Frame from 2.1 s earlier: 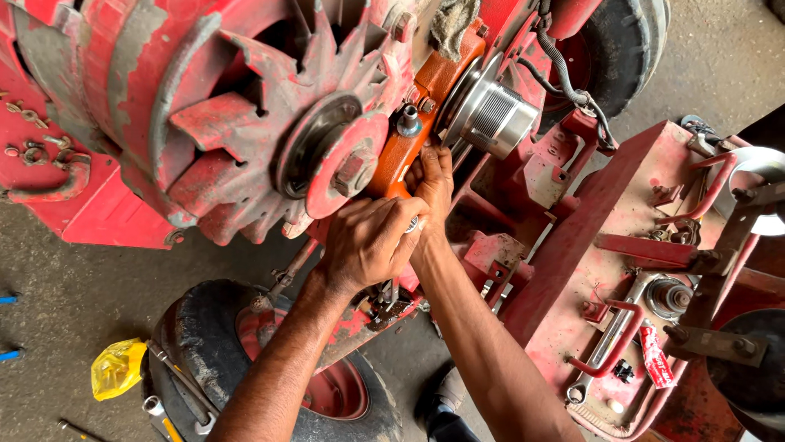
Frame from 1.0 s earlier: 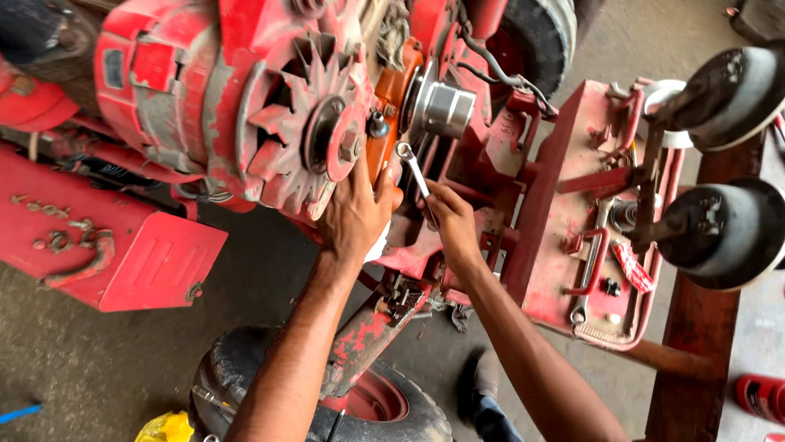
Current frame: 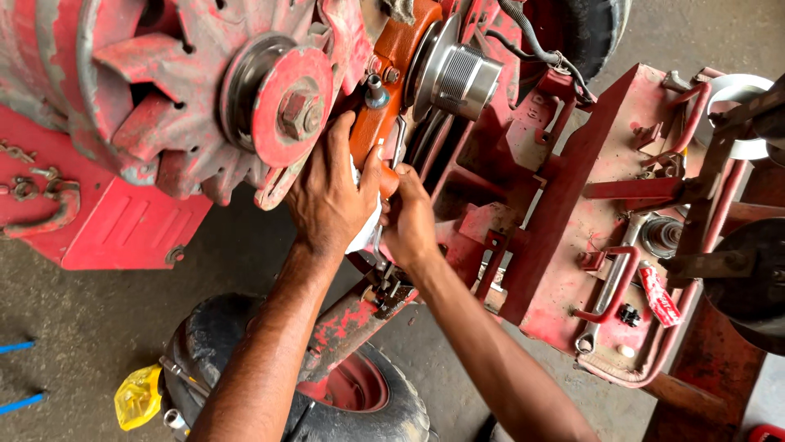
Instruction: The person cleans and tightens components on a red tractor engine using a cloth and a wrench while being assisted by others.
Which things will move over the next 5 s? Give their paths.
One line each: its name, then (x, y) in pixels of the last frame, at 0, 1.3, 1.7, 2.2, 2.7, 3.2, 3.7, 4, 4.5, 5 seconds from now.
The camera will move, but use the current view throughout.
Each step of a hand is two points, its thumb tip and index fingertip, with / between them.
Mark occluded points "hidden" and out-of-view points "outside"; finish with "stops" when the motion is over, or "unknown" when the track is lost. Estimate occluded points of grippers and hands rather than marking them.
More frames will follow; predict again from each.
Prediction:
silver ring spanner: (392, 178) (404, 181) (393, 172) (409, 160) (399, 170) (394, 164) (409, 159) (393, 161) (408, 165) (400, 159)
white cloth: (365, 228) (351, 238) stops
right hand: (401, 171)/(392, 172) (412, 159)/(395, 168) (403, 163)/(384, 170) (415, 145)/(398, 162) (410, 168)/(397, 192) (402, 164)/(375, 164) (416, 140)/(398, 159) (401, 163)/(374, 175) (413, 142)/(393, 162) (408, 157)/(385, 168)

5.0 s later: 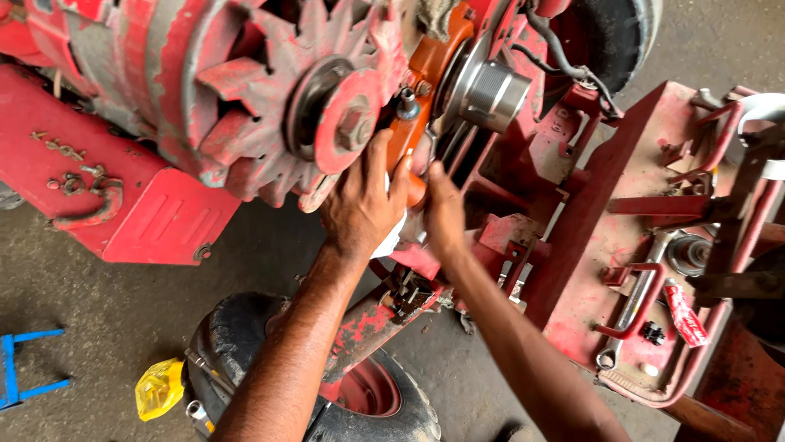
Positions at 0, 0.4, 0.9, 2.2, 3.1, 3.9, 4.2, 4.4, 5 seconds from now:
silver ring spanner: (430, 166) (422, 171) (441, 167) (438, 169) (433, 175) (437, 170) (422, 186) (419, 176) (437, 170)
right hand: (438, 164)/(415, 174) (435, 168)/(408, 181) (446, 148)/(426, 169) (448, 152)/(432, 182) (444, 152)/(429, 183) (447, 153)/(432, 181) (435, 160)/(404, 187) (430, 164)/(394, 188) (446, 153)/(429, 182)

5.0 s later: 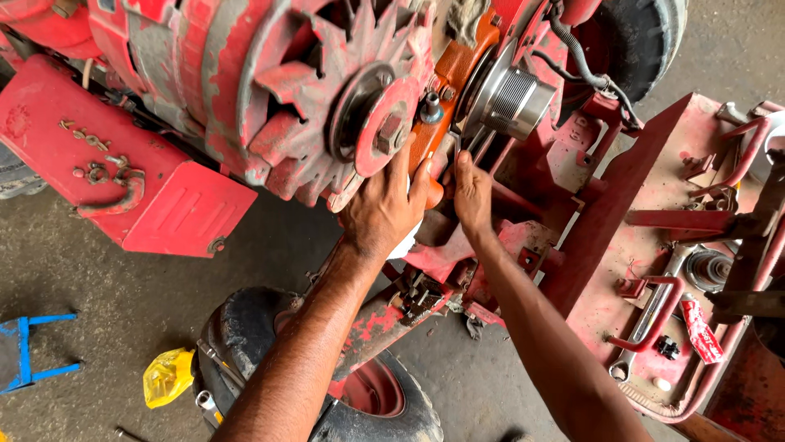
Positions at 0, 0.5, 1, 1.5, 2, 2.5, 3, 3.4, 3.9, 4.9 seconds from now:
silver ring spanner: (456, 172) (441, 174) (451, 173) (442, 173) (454, 171) (450, 171) (441, 182) (449, 172) (444, 182) (459, 177)
left hand: (429, 164)/(409, 131) (429, 163)/(411, 131) (432, 168)/(411, 150) (428, 165)/(411, 133) (438, 169)/(418, 144) (428, 164)/(410, 132) (426, 178)/(412, 130) (429, 175)/(409, 138) (425, 176)/(408, 133) (430, 175)/(415, 132)
right hand: (467, 156)/(448, 184) (451, 178)/(416, 190) (459, 166)/(432, 198) (450, 180)/(413, 176) (453, 169)/(428, 190) (457, 172)/(424, 199) (449, 182)/(418, 195) (457, 172)/(425, 202) (451, 192)/(416, 206) (466, 155)/(461, 174)

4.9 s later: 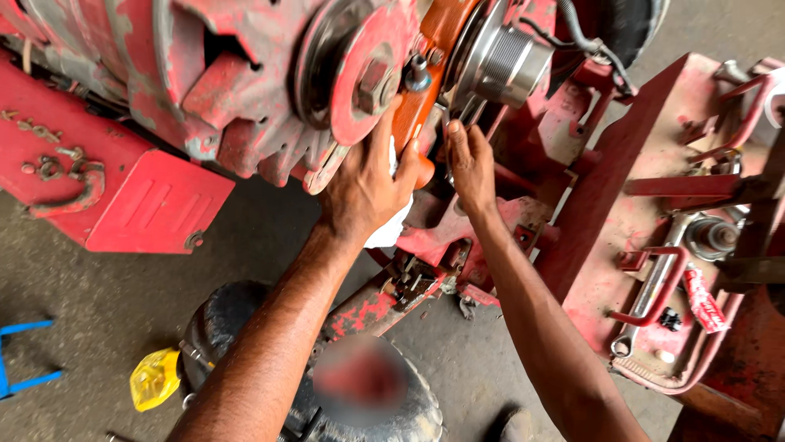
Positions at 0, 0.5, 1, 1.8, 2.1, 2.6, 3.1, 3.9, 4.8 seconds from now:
silver ring spanner: (449, 147) (445, 131) (427, 155) (470, 237) (645, 155) outside outside outside hidden
white cloth: (389, 226) (396, 216) (397, 218) (393, 201) (391, 200) (421, 149) (461, 82) (479, 84) hidden
left hand: (415, 142)/(395, 93) (419, 137)/(401, 89) (415, 136)/(399, 88) (417, 132)/(408, 109) (412, 126)/(397, 111) (488, 121)/(494, 59) (587, 12)/outside outside (585, 20)/(577, 19)
right hand: (455, 122)/(451, 145) (453, 122)/(443, 143) (425, 179)/(408, 183) (471, 265)/(465, 241) (640, 160)/(623, 164) outside outside outside outside

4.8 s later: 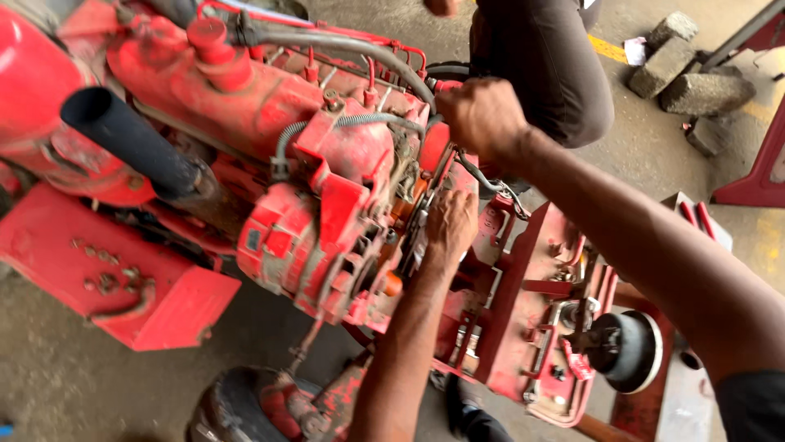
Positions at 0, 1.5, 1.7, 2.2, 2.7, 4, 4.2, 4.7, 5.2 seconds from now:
silver ring spanner: hidden (460, 124) (467, 150) (419, 300) (410, 317) (374, 287) (384, 281) (416, 287) (414, 278)
white cloth: hidden (465, 327) (482, 369) (439, 386) (418, 403) (405, 388) (401, 384) hidden hidden
left hand: (473, 203)/(470, 199) (453, 271)/(446, 259) (476, 299)/(450, 283) (440, 330)/(443, 324) (426, 346)/(425, 338) (402, 295)/(405, 275) (407, 291)/(409, 273) (410, 297)/(409, 276) (407, 292)/(408, 264)
right hand: (452, 114)/(450, 118) (444, 113)/(452, 125) (462, 145)/(463, 155) (403, 227)/(402, 208) (395, 230)/(402, 213) (405, 245)/(402, 225) (404, 241)/(401, 227) (415, 243)/(410, 237) (409, 242)/(408, 229)

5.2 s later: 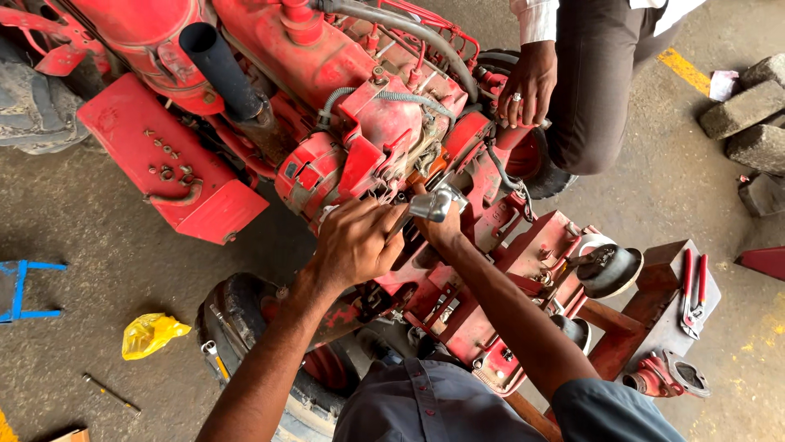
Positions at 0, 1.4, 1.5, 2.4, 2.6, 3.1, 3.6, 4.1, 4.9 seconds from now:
silver ring spanner: (405, 216) (411, 224) (412, 223) (412, 230) (415, 231) (424, 217) (452, 274) (551, 221) (496, 169)
white cloth: hidden hidden hidden hidden hidden (340, 209) (384, 372) (369, 163) (344, 142)
left hand: (397, 225)/(403, 204) (407, 224)/(415, 200) (406, 226)/(417, 200) (408, 229)/(415, 204) (409, 230)/(415, 206) (412, 232)/(418, 219) (456, 320)/(451, 344) (409, 88)/(400, 54) (420, 224)/(382, 207)
right hand: (419, 206)/(422, 195) (408, 193)/(417, 180) (406, 196)/(420, 181) (414, 194)/(421, 180) (413, 195)/(419, 184) (418, 199)/(417, 186) (454, 299)/(439, 277) (533, 226)/(533, 227) (480, 171)/(474, 178)

